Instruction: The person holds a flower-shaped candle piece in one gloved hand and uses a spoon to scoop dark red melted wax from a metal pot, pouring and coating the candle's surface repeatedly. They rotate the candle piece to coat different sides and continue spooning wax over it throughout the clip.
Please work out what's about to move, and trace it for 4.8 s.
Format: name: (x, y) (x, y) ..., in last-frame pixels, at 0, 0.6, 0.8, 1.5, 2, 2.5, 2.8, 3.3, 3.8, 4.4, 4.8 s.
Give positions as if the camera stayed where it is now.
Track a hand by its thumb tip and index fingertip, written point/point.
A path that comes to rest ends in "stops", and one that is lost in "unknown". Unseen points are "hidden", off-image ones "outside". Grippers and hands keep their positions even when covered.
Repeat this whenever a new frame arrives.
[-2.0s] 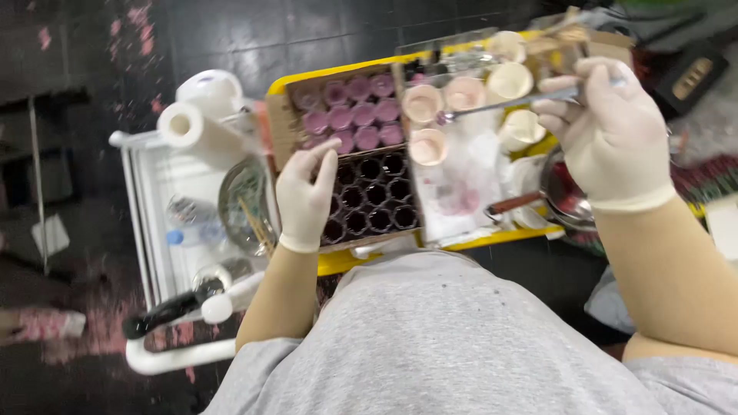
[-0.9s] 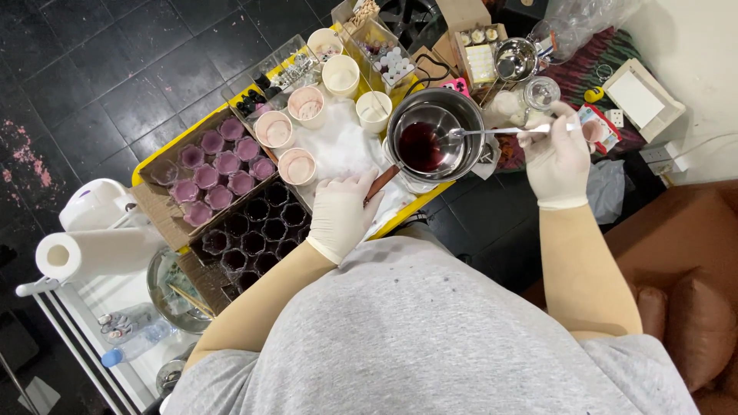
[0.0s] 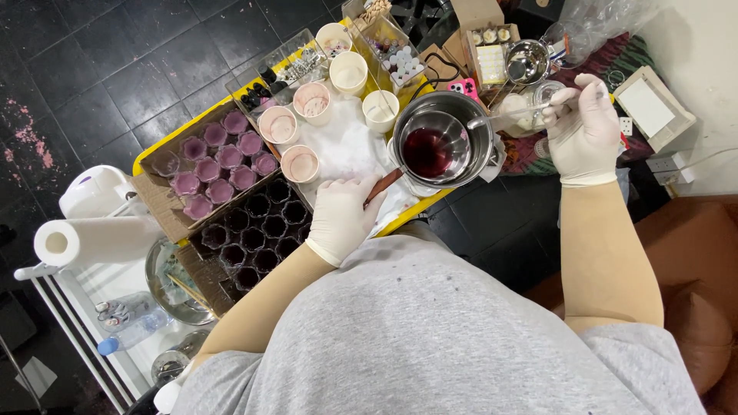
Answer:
long metal spoon: (528, 111) (559, 157) (541, 176) (536, 213) (605, 225) (616, 216) (609, 212) (615, 219) (621, 236) (614, 239) (609, 242)
purple flower-shaped candle piece: (184, 183) (184, 183) (184, 183) (184, 183) (184, 183) (309, 103) (302, 106) (275, 102) (460, 188) (626, 316) (649, 307)
metal melting pot with wooden handle: (435, 146) (468, 173) (481, 182) (484, 193) (580, 240) stops
left hand: (383, 194)/(380, 179) (406, 217)/(407, 196) (417, 224)/(414, 202) (419, 230)/(416, 210) (414, 181)/(403, 174) (317, 116)/(284, 103) (311, 119)/(285, 104) (287, 108)/(263, 106) (418, 185)/(416, 152) (531, 298)/(559, 254) (545, 289)/(560, 237)
right hand: (597, 85)/(581, 84) (642, 159)/(620, 155) (576, 199)/(569, 201) (550, 221)/(549, 217) (635, 242)/(627, 238) (640, 238)/(633, 231) (638, 232)/(628, 226) (658, 242)/(640, 237) (661, 257)/(640, 248) (536, 298)/(552, 262) (542, 276)/(548, 245)

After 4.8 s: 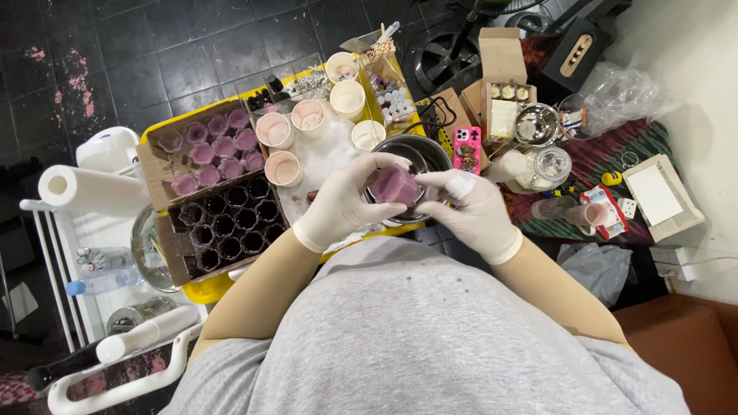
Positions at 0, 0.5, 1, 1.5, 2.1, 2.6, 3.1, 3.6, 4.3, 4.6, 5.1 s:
long metal spoon: (475, 166) (473, 170) (475, 172) (485, 172) (475, 176) (484, 178) (475, 184) stops
purple flower-shaped candle piece: (394, 188) (382, 161) (376, 162) (381, 166) (399, 173) stops
left hand: (403, 214)/(405, 167) (397, 182)/(385, 150) (390, 180)/(379, 151) (394, 186)/(384, 153) (404, 192)/(398, 158) stops
right hand: (419, 208)/(419, 181) (506, 181)/(495, 173) (510, 172)/(500, 165) (529, 162)/(519, 153) (536, 160)/(525, 145) (546, 163)/(534, 150) (533, 167)/(524, 150) (532, 168)/(524, 153) (539, 168)/(531, 156) (528, 170)/(521, 158) (536, 171)/(527, 157)

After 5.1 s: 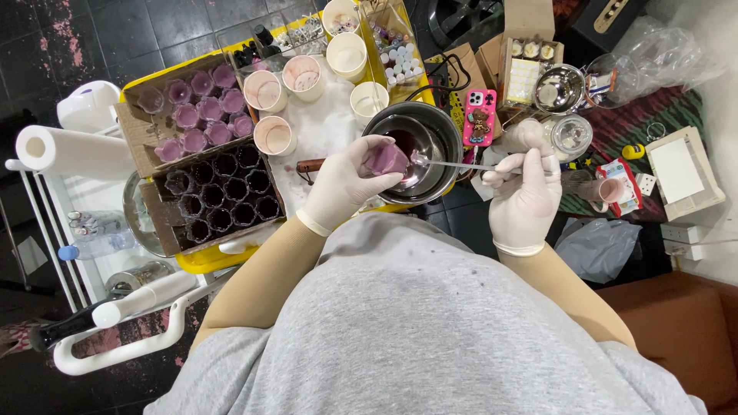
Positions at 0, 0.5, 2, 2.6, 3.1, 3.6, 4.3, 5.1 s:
long metal spoon: (475, 166) (470, 166) (460, 161) (465, 159) (447, 164) (438, 165) (436, 168) (444, 160)
right hand: (537, 152)/(528, 137) (533, 151)/(524, 136) (486, 186)/(464, 150) (486, 170)/(475, 160) (456, 174)/(449, 164) (442, 171)/(444, 168) (440, 174)/(442, 171) (452, 169)/(452, 164)

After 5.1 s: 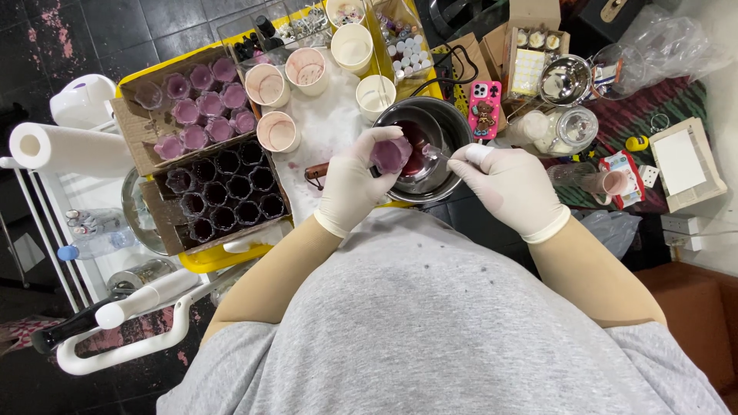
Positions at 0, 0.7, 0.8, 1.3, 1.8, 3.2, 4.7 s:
long metal spoon: (445, 158) (432, 169) (430, 168) (431, 168) (434, 166) (433, 163) (450, 144)
right hand: (453, 167)/(453, 162) (438, 175)/(439, 170) (437, 176)/(439, 171) (438, 177)/(438, 172) (439, 173)/(441, 170) (438, 170)/(440, 168) (458, 153)/(457, 156)

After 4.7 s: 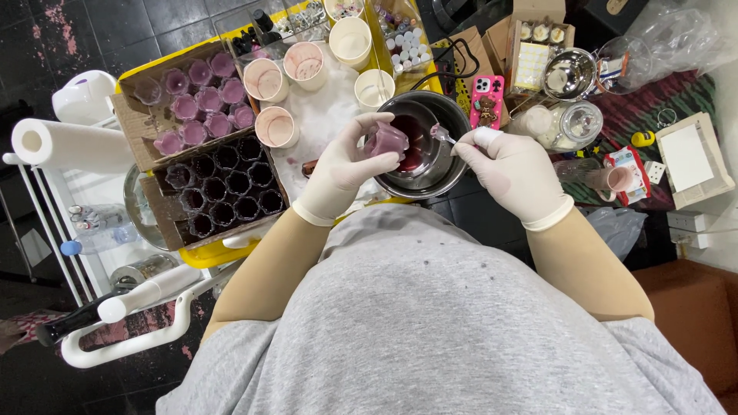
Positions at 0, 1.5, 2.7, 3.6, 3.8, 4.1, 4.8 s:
long metal spoon: (451, 141) (437, 164) (432, 161) (431, 164) (430, 164) (429, 162) (438, 158)
purple flower-shaped candle piece: (387, 142) (389, 155) (394, 157) (393, 154) (392, 153) stops
left hand: (395, 162)/(392, 116) (398, 181)/(403, 134) (405, 178)/(407, 135) (404, 175)/(406, 133) (404, 173)/(405, 133) (403, 173)/(404, 133) (402, 169)/(399, 128)
right hand: (459, 149)/(458, 152) (444, 171)/(443, 173) (440, 167)/(438, 169) (438, 169)/(436, 172) (437, 170)/(435, 172) (435, 169)/(433, 171) (444, 164)/(444, 164)

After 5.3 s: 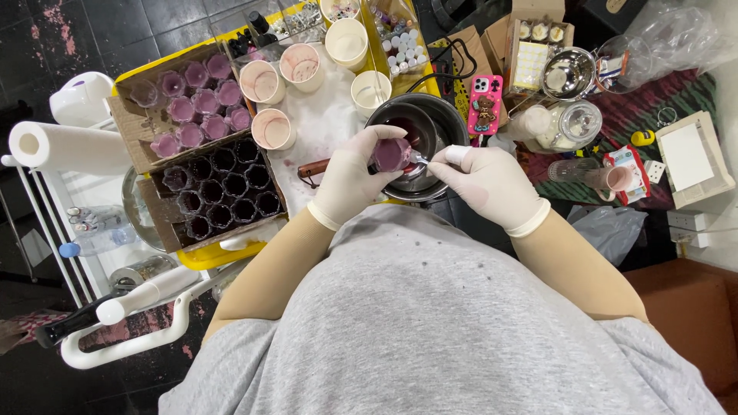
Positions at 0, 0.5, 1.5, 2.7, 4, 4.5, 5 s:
left hand: (402, 173)/(401, 134) (403, 172)/(404, 132) (405, 171)/(407, 134) (400, 177)/(402, 139) (392, 164)/(393, 125) (384, 168)/(388, 119) (400, 179)/(392, 116)
right hand: (433, 169)/(433, 169) (439, 169)/(440, 169) (446, 166)/(446, 167) (442, 164)/(436, 173) (445, 165)/(439, 173) stops

